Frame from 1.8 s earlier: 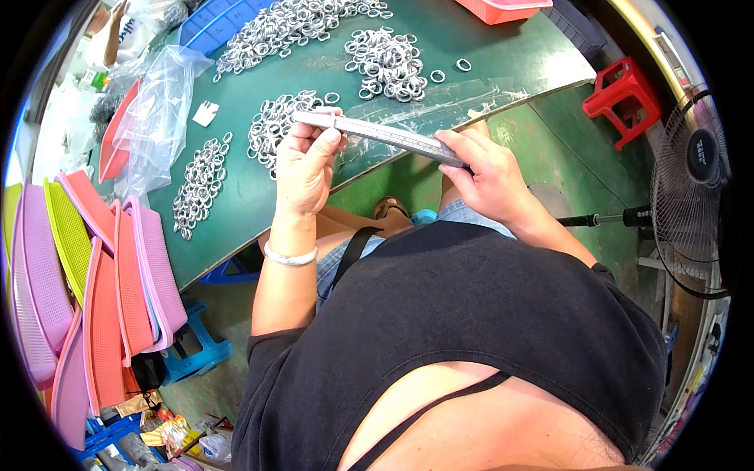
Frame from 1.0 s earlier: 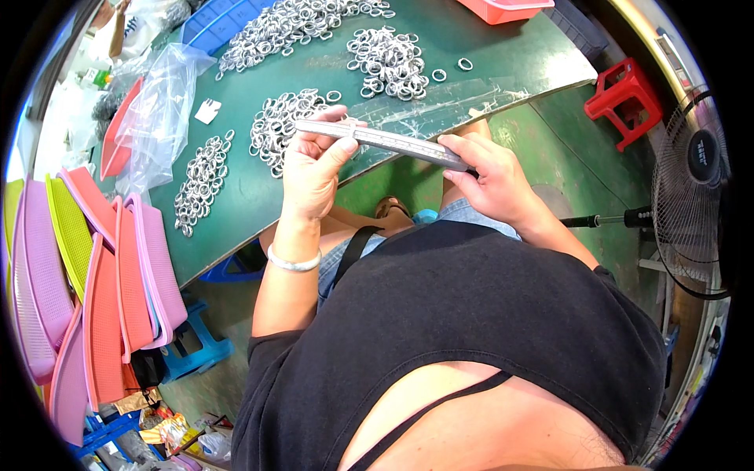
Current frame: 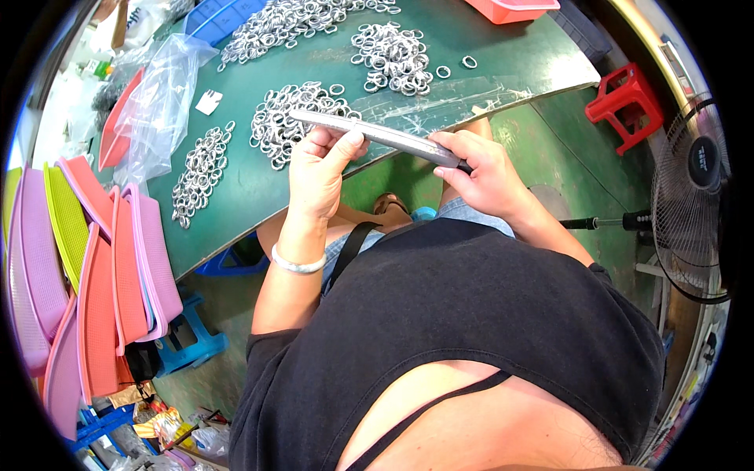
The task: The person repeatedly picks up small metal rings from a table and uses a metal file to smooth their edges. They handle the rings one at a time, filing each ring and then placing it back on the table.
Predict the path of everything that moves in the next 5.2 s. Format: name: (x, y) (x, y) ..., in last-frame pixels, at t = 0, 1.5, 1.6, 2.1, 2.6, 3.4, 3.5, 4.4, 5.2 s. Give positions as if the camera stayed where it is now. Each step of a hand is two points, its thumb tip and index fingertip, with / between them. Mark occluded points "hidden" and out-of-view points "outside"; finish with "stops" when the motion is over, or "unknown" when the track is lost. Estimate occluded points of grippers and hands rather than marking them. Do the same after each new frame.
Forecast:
tapered metal rod with black handle: (384, 135) (443, 106) (445, 105) (437, 111) (425, 110) (412, 120) (405, 118) (442, 112) (437, 118)
small silver metal ring: hidden hidden (375, 82) (369, 62) (405, 98) (392, 110) (383, 107) hidden hidden
small silver metal ring: hidden hidden hidden hidden hidden (373, 84) (373, 84) hidden (354, 87)
left hand: (355, 136)/(358, 122) (371, 92)/(363, 84) (372, 87)/(361, 81) (365, 61)/(365, 58) (412, 104)/(384, 62) (388, 117)/(389, 101) (372, 107)/(373, 95) (355, 89)/(352, 83) (355, 94)/(346, 84)
right hand: (441, 172)/(434, 141) (476, 156)/(476, 130) (477, 156)/(477, 130) (475, 158)/(472, 131) (471, 154)/(471, 125) (461, 162)/(460, 131) (458, 164)/(455, 133) (480, 160)/(479, 133) (475, 162)/(473, 138)

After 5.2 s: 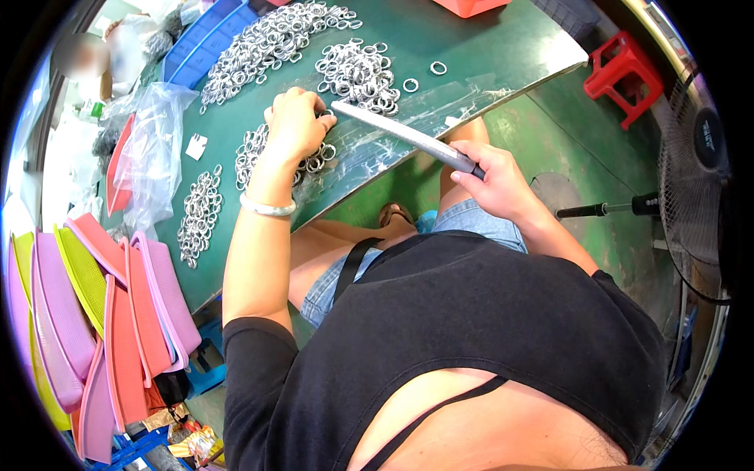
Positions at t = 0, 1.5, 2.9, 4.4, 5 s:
tapered metal rod with black handle: (411, 135) (385, 142) (420, 123) (416, 121) (395, 133)
small silver metal ring: (328, 114) (362, 136) hidden hidden hidden
small silver metal ring: hidden hidden hidden (333, 92) (366, 122)
left hand: (329, 122)/(319, 112) (358, 144)/(351, 115) (329, 110)/(327, 101) (326, 99)/(331, 90) (365, 126)/(349, 91)

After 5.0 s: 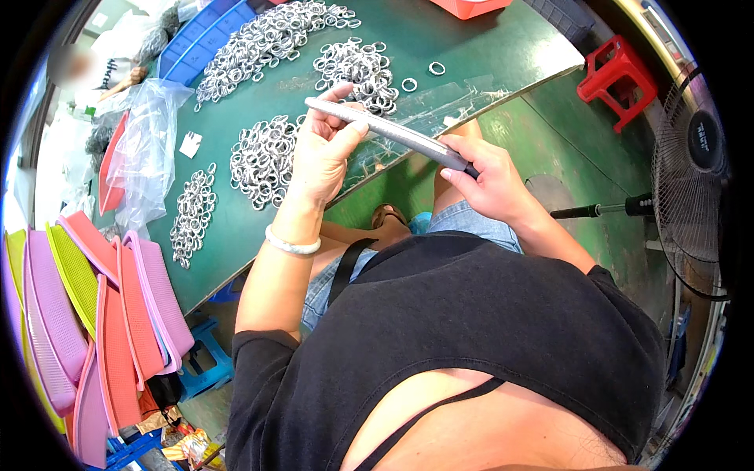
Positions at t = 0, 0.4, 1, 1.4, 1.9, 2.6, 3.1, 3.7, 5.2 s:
tapered metal rod with black handle: (395, 132) (391, 137) (382, 138) (378, 136) (378, 140) (412, 121) (427, 117) (412, 127) (379, 140)
small silver metal ring: (366, 120) (366, 128) (335, 126) (352, 129) (350, 134) (204, 191) hidden hidden hidden
small silver metal ring: hidden hidden (340, 107) (340, 107) (340, 107) (340, 107) (342, 102) (328, 91) (353, 126)
left hand: (365, 123)/(349, 89) (363, 135)/(344, 97) (343, 135)/(317, 98) (359, 137)/(339, 104) (347, 142)/(353, 135) (206, 189)/(192, 187) (340, 109)/(329, 100) (324, 102)/(318, 88) (346, 137)/(341, 122)
right hand: (447, 173)/(442, 143) (450, 174)/(444, 144) (445, 174)/(439, 142) (442, 168)/(435, 137) (440, 174)/(434, 143) (458, 165)/(453, 135) (469, 163)/(468, 135) (463, 167)/(458, 138) (441, 180)/(434, 146)

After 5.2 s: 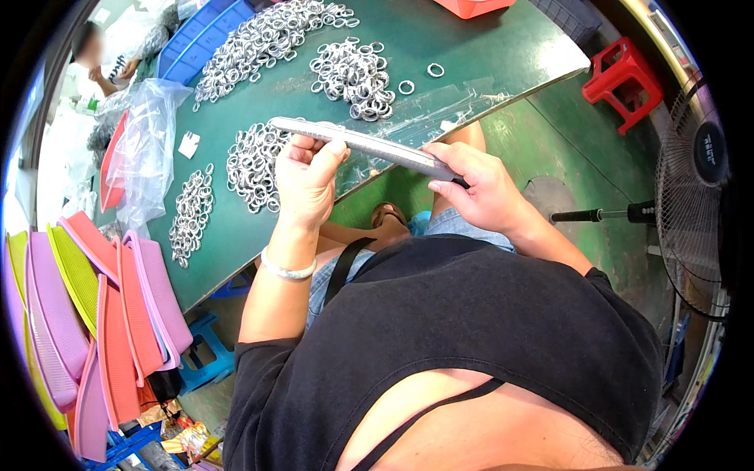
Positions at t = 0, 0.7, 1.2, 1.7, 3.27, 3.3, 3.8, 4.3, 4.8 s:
tapered metal rod with black handle: (372, 145) (376, 144) (408, 134) (420, 127) (353, 152) (353, 153) (318, 171) (363, 146) (411, 108)
small silver metal ring: (341, 135) (347, 132) (253, 118) hidden hidden hidden hidden hidden hidden
small silver metal ring: hidden hidden hidden hidden (326, 147) (326, 148) (291, 167) (199, 201) hidden
left hand: (338, 142)/(334, 126) (342, 140)/(341, 125) (249, 124)/(253, 115) (270, 139)/(263, 122) (326, 156)/(329, 135) (326, 158)/(328, 137) (289, 174)/(287, 159) (205, 205)/(190, 197) (320, 93)/(319, 84)
right hand: (436, 186)/(429, 151) (440, 186)/(433, 152) (461, 180)/(457, 148) (464, 175)/(460, 143) (427, 182)/(417, 151) (427, 182)/(416, 152) (397, 197)/(379, 165) (422, 182)/(412, 151) (453, 161)/(452, 128)

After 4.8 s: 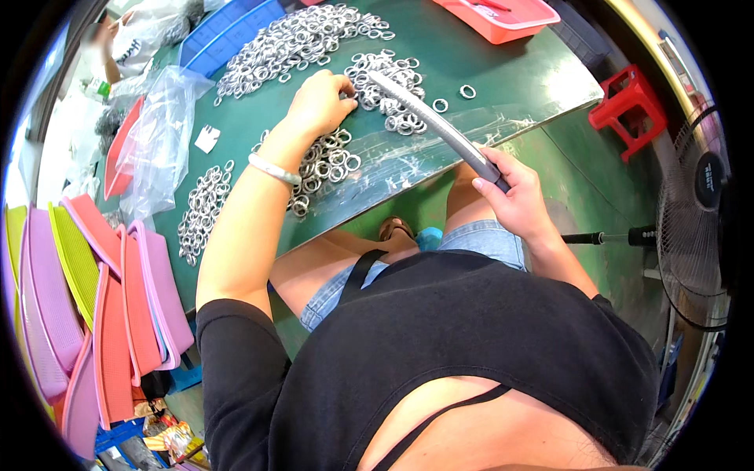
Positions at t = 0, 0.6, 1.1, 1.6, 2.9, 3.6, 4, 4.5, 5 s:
tapered metal rod with black handle: (442, 126) (420, 137) (413, 139) (395, 149) (445, 132) (411, 138) (407, 146) (390, 157) (448, 129)
small silver metal ring: (351, 95) (340, 91) (369, 117) (375, 140) hidden hidden hidden hidden hidden
small silver metal ring: hidden hidden hidden hidden (360, 98) (391, 128) (390, 138) (366, 146) hidden
left hand: (350, 102)/(348, 93) (333, 85)/(341, 79) (365, 124)/(371, 114) (372, 149)/(373, 133) (357, 104)/(353, 102) (392, 136)/(367, 88) (388, 148)/(367, 103) (365, 150)/(340, 111) (343, 137)/(341, 120)
right hand: (477, 180)/(479, 148) (467, 182)/(466, 153) (463, 184)/(460, 153) (458, 186)/(452, 155) (484, 182)/(485, 152) (468, 183)/(464, 151) (465, 186)/(461, 155) (451, 198)/(445, 166) (482, 185)/(480, 157)

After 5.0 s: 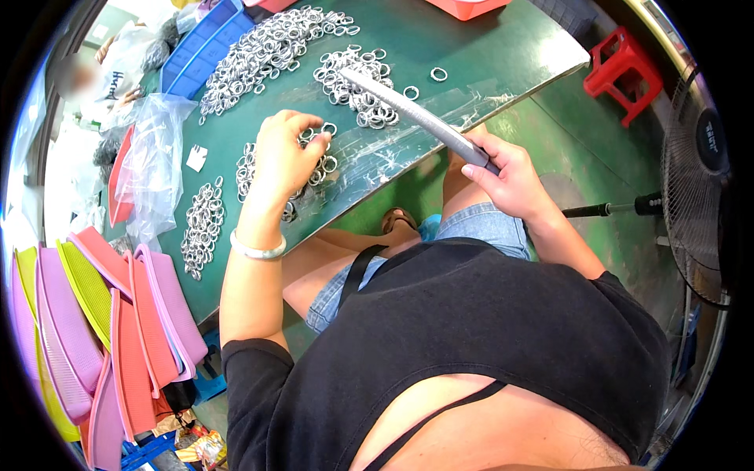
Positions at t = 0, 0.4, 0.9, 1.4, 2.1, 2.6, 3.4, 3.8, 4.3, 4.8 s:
tapered metal rod with black handle: (424, 117) (427, 120) (413, 135) (411, 140) (386, 136) (384, 140) (375, 148) (371, 152) (390, 143) (384, 150)
small silver metal ring: hidden (352, 121) (324, 106) (319, 111) (358, 128) (363, 135) (346, 142) (339, 145) (275, 141) (259, 152)
left hand: (320, 139)/(316, 123) (352, 125)/(349, 119) (315, 109)/(323, 88) (308, 110)/(320, 96) (376, 138)/(378, 122) (358, 141)/(364, 128) (341, 146)/(342, 135) (338, 146)/(339, 138) (267, 141)/(279, 134) (244, 162)/(269, 136)
right hand: (466, 170)/(461, 141) (472, 170)/(464, 143) (466, 179)/(454, 150) (462, 182)/(451, 155) (447, 176)/(440, 145) (451, 168)/(442, 138) (440, 183)/(429, 150) (438, 184)/(428, 153) (453, 183)/(445, 150) (449, 197)/(434, 166)

